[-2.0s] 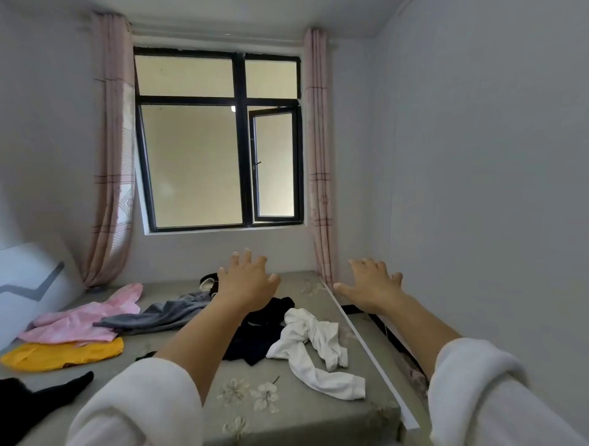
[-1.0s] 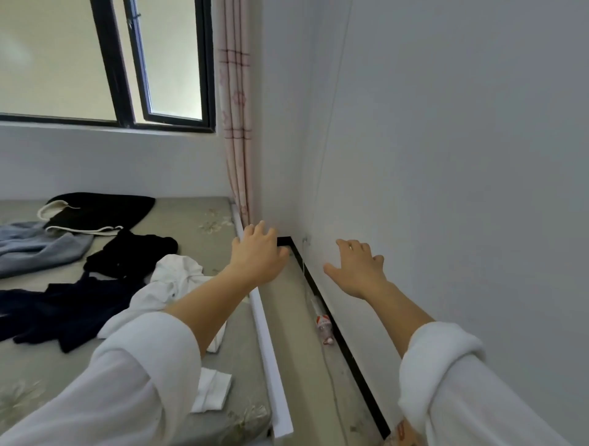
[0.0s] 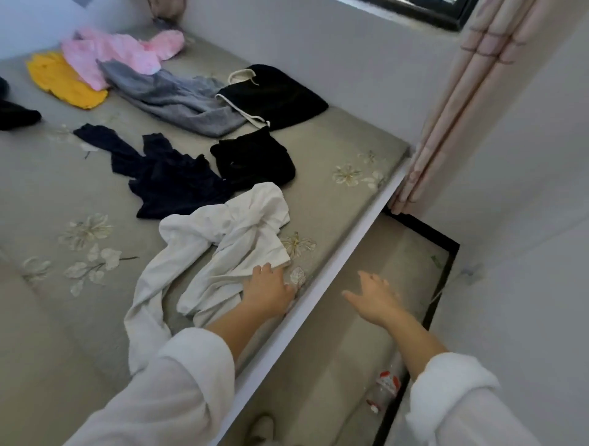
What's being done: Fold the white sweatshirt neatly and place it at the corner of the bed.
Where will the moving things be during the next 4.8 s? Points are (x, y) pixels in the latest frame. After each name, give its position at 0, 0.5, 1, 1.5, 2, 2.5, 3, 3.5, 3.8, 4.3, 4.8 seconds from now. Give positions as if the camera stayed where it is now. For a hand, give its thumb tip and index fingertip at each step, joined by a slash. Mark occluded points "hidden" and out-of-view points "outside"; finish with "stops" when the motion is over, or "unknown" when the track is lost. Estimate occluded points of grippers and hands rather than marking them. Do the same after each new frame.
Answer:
white sweatshirt: (225, 244) (225, 244) (238, 235) (250, 227) (254, 254) (268, 263) (270, 259) (266, 225) (262, 200) (169, 131) (157, 115)
left hand: (288, 282)/(279, 272) (234, 249)/(221, 245) (223, 230)/(227, 216) (216, 243)/(221, 241) (212, 253)/(197, 236) (239, 280)/(235, 292) (241, 274)/(236, 272) (205, 224)/(203, 233) (194, 173)/(186, 196) outside (45, 154)/(11, 116)
right hand: (343, 288)/(359, 268) (285, 240)/(291, 230) (253, 222)/(241, 216) (310, 199)/(300, 201) (254, 217)/(239, 209) (265, 234)/(267, 236) (285, 216)/(282, 214) (286, 163)/(292, 161) (281, 126)/(291, 137) (239, 32)/(243, 49) (258, 66)/(241, 38)

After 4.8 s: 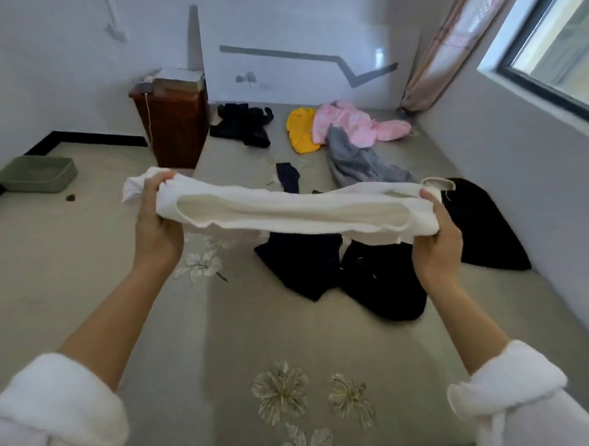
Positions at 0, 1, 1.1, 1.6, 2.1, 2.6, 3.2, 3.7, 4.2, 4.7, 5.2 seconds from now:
white sweatshirt: (290, 210) (264, 324) (265, 324) (265, 320) (270, 323) (283, 318) (284, 321) (285, 323) (295, 305) (264, 323) (263, 315)
left hand: (171, 210)/(171, 178) outside/(209, 445) outside/(223, 429) (266, 396)/(266, 387) (301, 417)/(300, 379) (356, 378)/(356, 367) (389, 411)/(387, 410) (375, 396)/(372, 371) (324, 319)/(331, 321) (243, 314)/(254, 324) (276, 281)/(282, 278)
right hand: (419, 221)/(417, 187) outside/(330, 440) outside/(316, 438) (329, 374)/(331, 370) (361, 354)/(358, 358) (362, 332)/(360, 329) (400, 323)/(392, 321) (390, 306)/(392, 300) (358, 245)/(359, 259) (283, 345)/(288, 339) (292, 341)/(323, 316)

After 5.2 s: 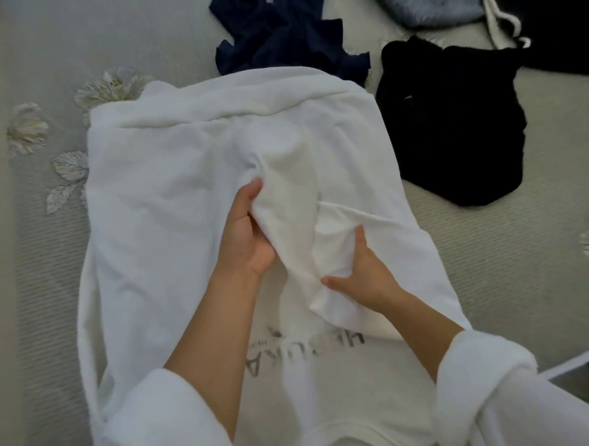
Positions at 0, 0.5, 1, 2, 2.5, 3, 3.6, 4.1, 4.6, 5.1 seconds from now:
white sweatshirt: (258, 253) (263, 245) (264, 192) (259, 189) (251, 203) (208, 224) (166, 284) (244, 267) (248, 278) (261, 273)
left hand: (268, 183)/(279, 172) (178, 193)/(145, 155) (132, 105)/(131, 88) (133, 101)/(102, 82) (78, 215)/(71, 199) (55, 210)/(69, 227) outside (195, 330)/(200, 314) (159, 382)/(153, 337) (183, 401)/(168, 336)
right hand: (319, 277)/(362, 221) (328, 256)/(349, 211) (337, 73)/(331, 62) (334, 86)/(344, 68) (192, 208)/(184, 170) (184, 234)/(180, 195) (158, 313)/(137, 273) (207, 236)/(194, 256) (196, 204)/(185, 200) (323, 196)/(343, 191)

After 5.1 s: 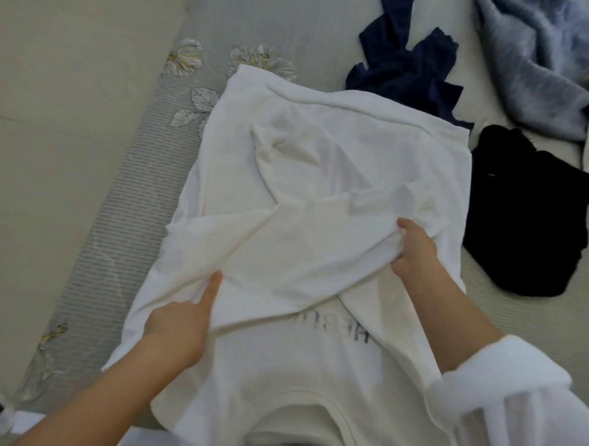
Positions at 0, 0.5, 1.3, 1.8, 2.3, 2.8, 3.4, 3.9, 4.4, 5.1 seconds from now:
white sweatshirt: (313, 253) (316, 258) (323, 275) (333, 280) (347, 297) (354, 342) (334, 267) (342, 258) (333, 265) (329, 267)
left hand: (200, 323)/(217, 263) (260, 292)/(251, 260) (259, 404)/(262, 329) (210, 428)/(254, 384) (283, 398)/(251, 413) (250, 410)/(266, 367) (267, 178)/(251, 150) (222, 249)/(188, 227) (170, 287)/(148, 283) (410, 357)/(402, 317)
right hand: (392, 217)/(405, 223) (459, 240)/(460, 239) (368, 402)/(382, 341) outside/(377, 408) (431, 412)/(413, 419) (469, 378)/(476, 391) (431, 225)/(453, 201) (385, 292)/(392, 264) (397, 307)/(400, 280) (467, 372)/(478, 374)

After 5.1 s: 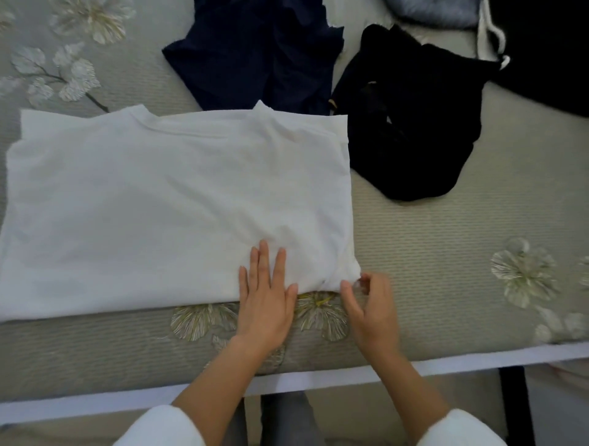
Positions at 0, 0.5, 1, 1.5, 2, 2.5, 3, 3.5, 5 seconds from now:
white sweatshirt: (184, 211) (200, 208) (203, 207) (188, 206) (101, 216) (104, 211) (101, 214) (136, 278) (140, 269)
left hand: (291, 280)/(277, 245) (291, 280)/(278, 245) (336, 298)/(318, 242) (337, 267)/(342, 239) (87, 275)/(102, 241) outside (6, 262)/(29, 254) (2, 262)/outside (16, 285)/outside
right hand: (344, 282)/(354, 281) (379, 278)/(380, 288) (368, 231)/(364, 235) (323, 179)/(323, 177) (116, 112)/(127, 120) (39, 185)/(56, 165) (174, 217)/(187, 215) (169, 195)/(170, 193) (210, 217)/(238, 196)

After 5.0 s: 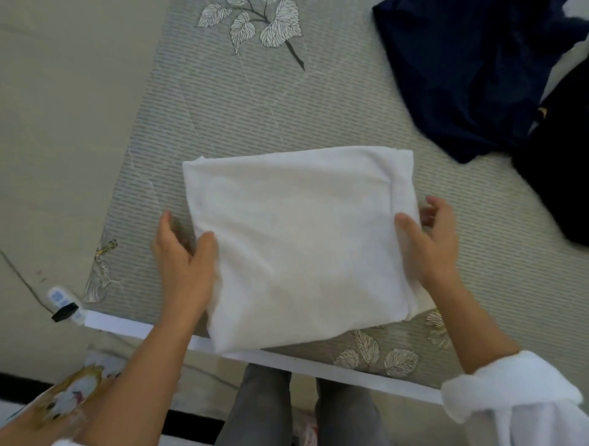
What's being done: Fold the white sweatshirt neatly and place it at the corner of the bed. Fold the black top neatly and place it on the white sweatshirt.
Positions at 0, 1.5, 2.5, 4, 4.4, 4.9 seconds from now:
white sweatshirt: (306, 244) outside outside outside stops
black top: (557, 152) (557, 152) (557, 152) (557, 152) (557, 152) (556, 244)
left hand: (209, 231)/(171, 211) outside outside (537, 234)/(525, 209) (543, 191)/(581, 142) (506, 301)/(495, 296)
right hand: (399, 214)/(419, 195) outside outside outside outside outside

